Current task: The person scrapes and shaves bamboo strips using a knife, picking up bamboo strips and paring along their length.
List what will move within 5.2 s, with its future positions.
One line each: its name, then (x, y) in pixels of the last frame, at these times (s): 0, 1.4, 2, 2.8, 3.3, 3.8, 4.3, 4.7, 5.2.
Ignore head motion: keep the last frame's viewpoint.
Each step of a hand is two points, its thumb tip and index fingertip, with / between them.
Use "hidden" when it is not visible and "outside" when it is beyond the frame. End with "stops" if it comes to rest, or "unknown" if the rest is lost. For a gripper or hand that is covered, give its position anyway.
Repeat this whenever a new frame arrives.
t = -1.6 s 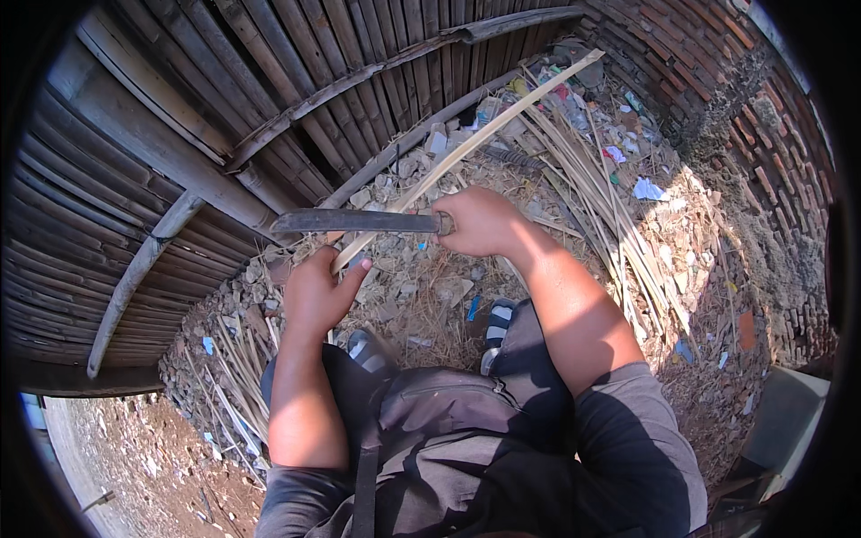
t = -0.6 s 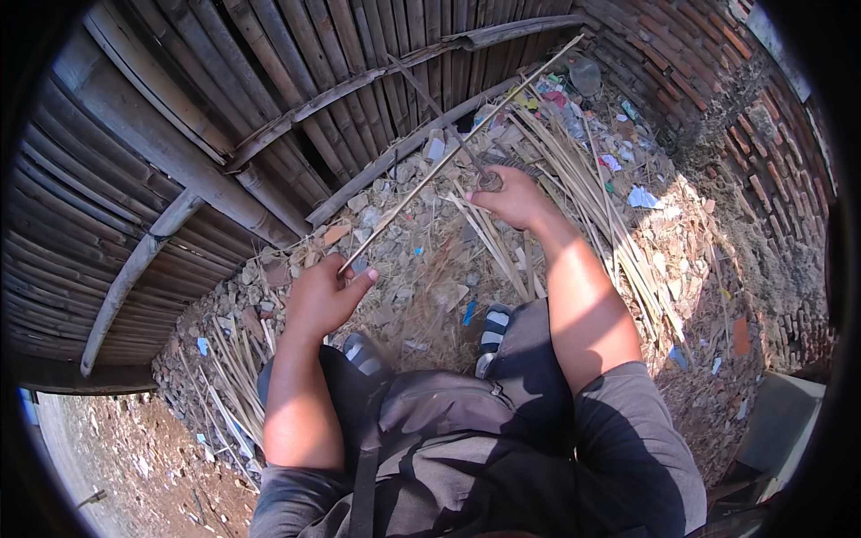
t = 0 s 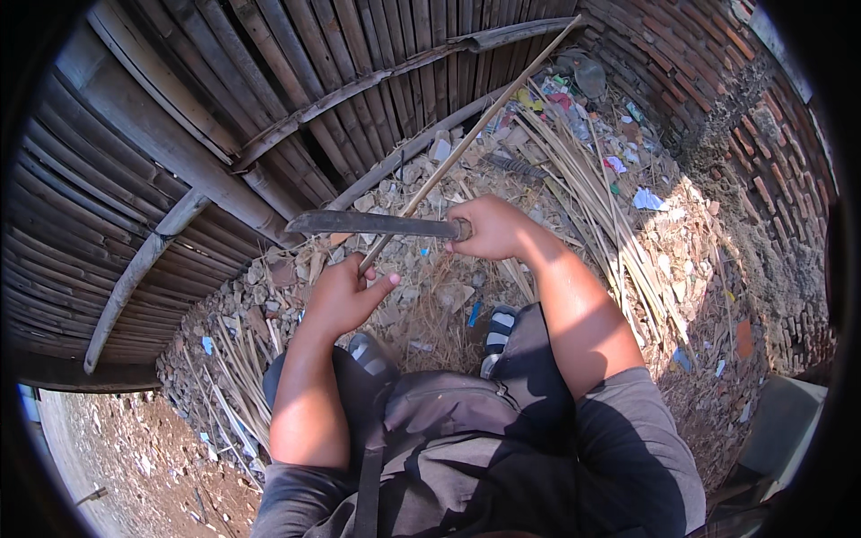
long dark machete: (387, 225) (413, 152) (420, 154) (383, 230) stops
long pale bamboo strip: (460, 148) (437, 138) (435, 134) (445, 146) (442, 152) (443, 160) (439, 167) stops
right hand: (449, 251)/(452, 231) (459, 215)/(462, 195) (465, 214)/(469, 196) (446, 244)/(449, 229) (447, 251)/(437, 226) (443, 253)/(439, 231) stops

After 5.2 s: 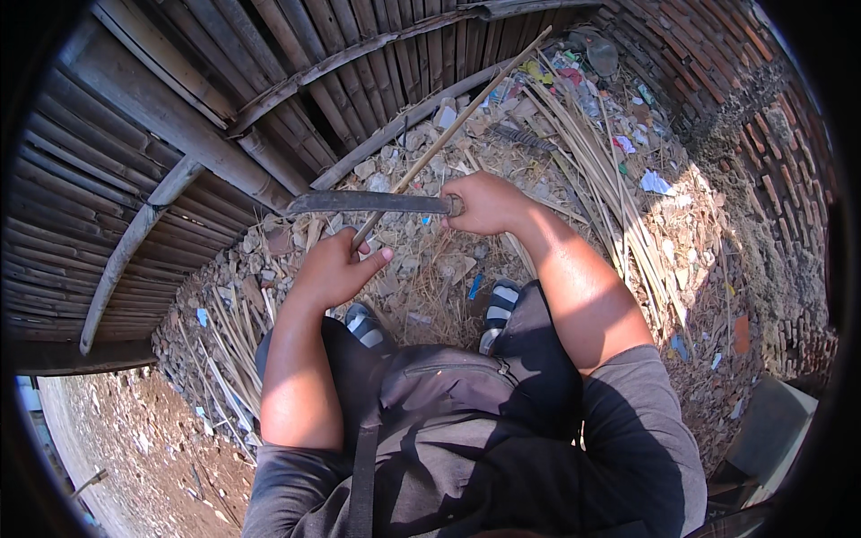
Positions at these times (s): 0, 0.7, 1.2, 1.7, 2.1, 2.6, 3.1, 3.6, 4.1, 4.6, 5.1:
long dark machete: (382, 202) (388, 183) (414, 122) (428, 109) (420, 118) (442, 102) (435, 106) (380, 177) (371, 188) stops
long pale bamboo strip: (445, 136) (445, 125) (435, 108) (434, 100) (445, 104) (455, 112) (455, 113) (467, 120) stops
left hand: (392, 255)/(358, 255) (387, 252)/(355, 253) (387, 244)/(354, 243) (378, 233)/(343, 235) (373, 229)/(338, 231) (368, 228)/(335, 227) (368, 230)/(334, 230) (380, 231)/(347, 228) stops
right hand: (445, 226)/(446, 201) (450, 210)/(456, 189) (460, 184)/(466, 166) (468, 178)/(474, 161) (465, 189)/(468, 170) (471, 179)/(478, 164) (469, 185)/(476, 166) (442, 224)/(445, 202) (439, 224)/(438, 199) (436, 227)/(439, 203) (437, 219)/(443, 196)

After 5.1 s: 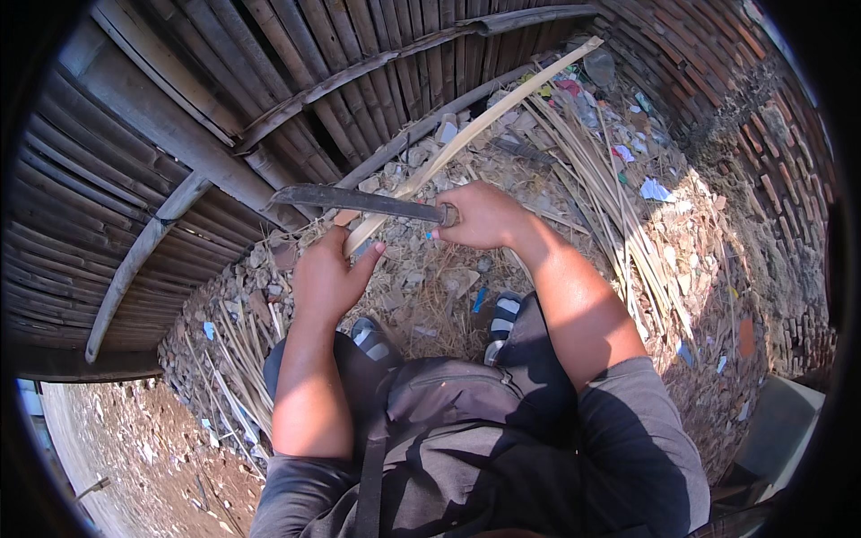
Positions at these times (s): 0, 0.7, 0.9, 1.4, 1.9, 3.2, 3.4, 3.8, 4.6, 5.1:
long dark machete: (371, 203) (380, 202) (391, 201) (375, 206) (382, 211) (383, 222) (384, 223) (384, 225) (385, 230) (387, 233)
long pale bamboo strip: (463, 136) (465, 136) (467, 138) (461, 143) (466, 153) (463, 170) (461, 174) (462, 175) (459, 185) (455, 194)
left hand: (379, 248)/(348, 242) (386, 247)/(353, 244) (386, 247)/(353, 244) (385, 249)/(352, 247) (387, 250)/(355, 247) (388, 258)/(355, 259) (389, 261)/(354, 260) (390, 259)/(356, 261) (390, 263)/(355, 263) (390, 268)/(353, 265)
right hand: (438, 234)/(444, 212) (443, 241)/(446, 218) (453, 235)/(458, 211) (439, 243)/(441, 220) (444, 241)/(448, 215) (447, 252)/(448, 226) (448, 252)/(448, 226) (449, 252)/(449, 227) (450, 255)/(449, 229) (449, 261)/(448, 234)

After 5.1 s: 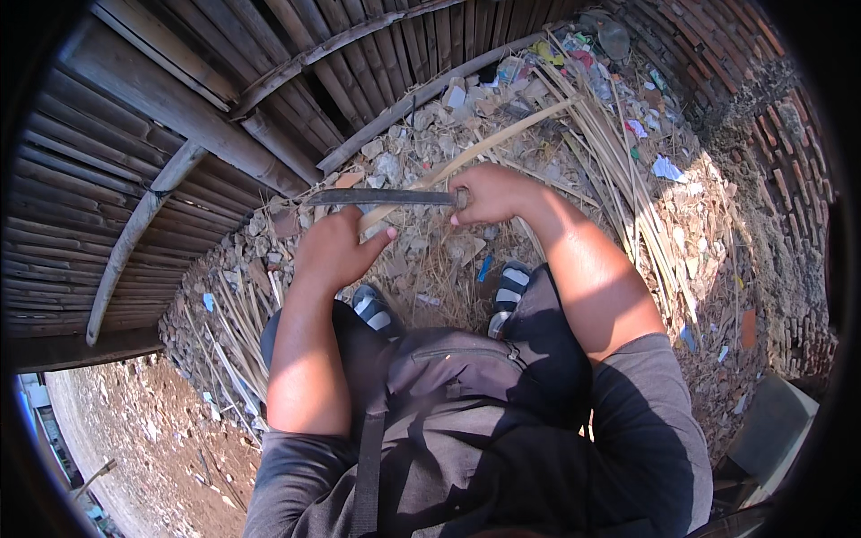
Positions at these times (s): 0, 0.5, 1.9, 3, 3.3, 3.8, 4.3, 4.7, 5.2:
long dark machete: (391, 196) (392, 197) (391, 168) (422, 122) (423, 123) (421, 124) (419, 130) (417, 132) (415, 138)
long pale bamboo strip: (464, 157) (464, 158) (472, 126) (467, 115) (466, 117) (463, 120) (464, 127) stops
left hand: (393, 233)/(355, 230) (394, 234)/(355, 232) (384, 220)/(348, 217) (381, 218)/(346, 214) (379, 217)/(344, 214) (378, 217)/(342, 213) (380, 218)/(343, 216) stops
right hand: (456, 227)/(456, 199) (457, 228)/(455, 198) (460, 193)/(465, 171) (475, 174)/(486, 152) (477, 174)/(488, 152) (476, 176)/(485, 151) (474, 177)/(487, 159) (472, 178)/(484, 158) (471, 181)/(478, 159)

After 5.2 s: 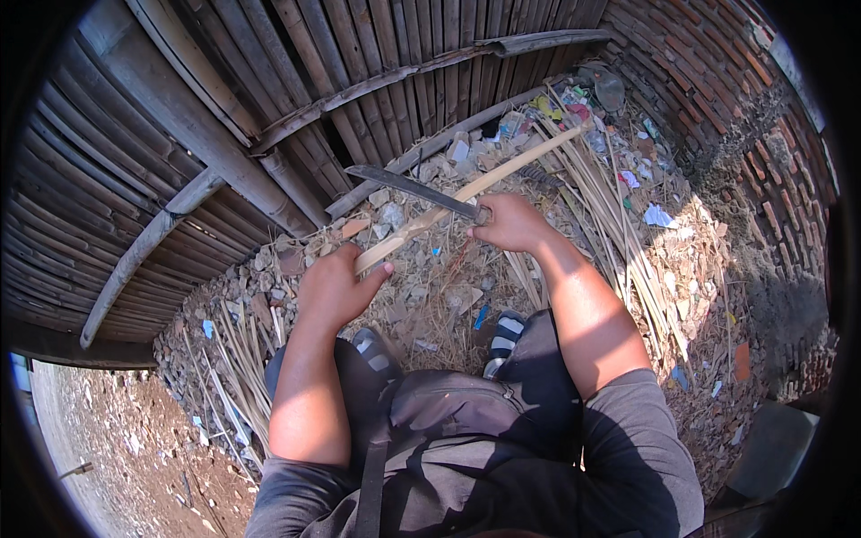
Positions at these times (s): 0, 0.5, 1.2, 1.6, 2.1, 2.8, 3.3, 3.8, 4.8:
long dark machete: (422, 191) (421, 193) (420, 196) (420, 200) (418, 206) (417, 208) (417, 208) (417, 208) (403, 199)
long pale bamboo strip: (470, 190) (467, 193) (468, 199) (467, 203) (465, 207) (463, 209) (463, 209) (463, 209) (470, 177)

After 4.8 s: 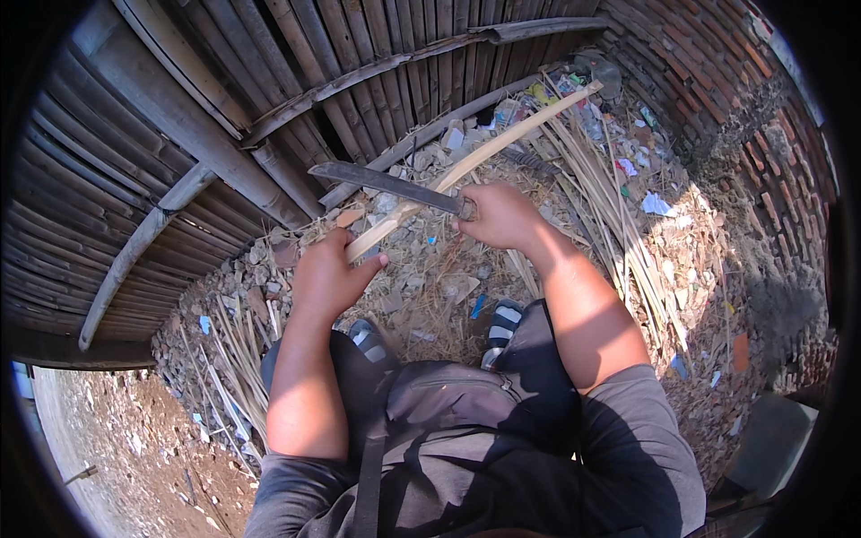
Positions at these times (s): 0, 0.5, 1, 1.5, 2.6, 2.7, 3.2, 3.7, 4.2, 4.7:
long dark machete: (398, 187) (402, 176) (432, 138) (454, 126) (380, 207) (381, 217) (434, 146) (395, 208) (423, 152) (413, 167)
long pale bamboo strip: (465, 164) (467, 163) (469, 148) (465, 138) (468, 142) (472, 152) (462, 142) (474, 166) (468, 154) (471, 158)
right hand: (461, 225)/(467, 199) (460, 220)/(469, 200) (470, 203)/(475, 186) (478, 198)/(484, 181) (450, 238)/(451, 218) (451, 240)/(452, 221) (478, 208)/(482, 188) (460, 233)/(460, 209) (467, 211)/(472, 190) (467, 217)/(470, 196)

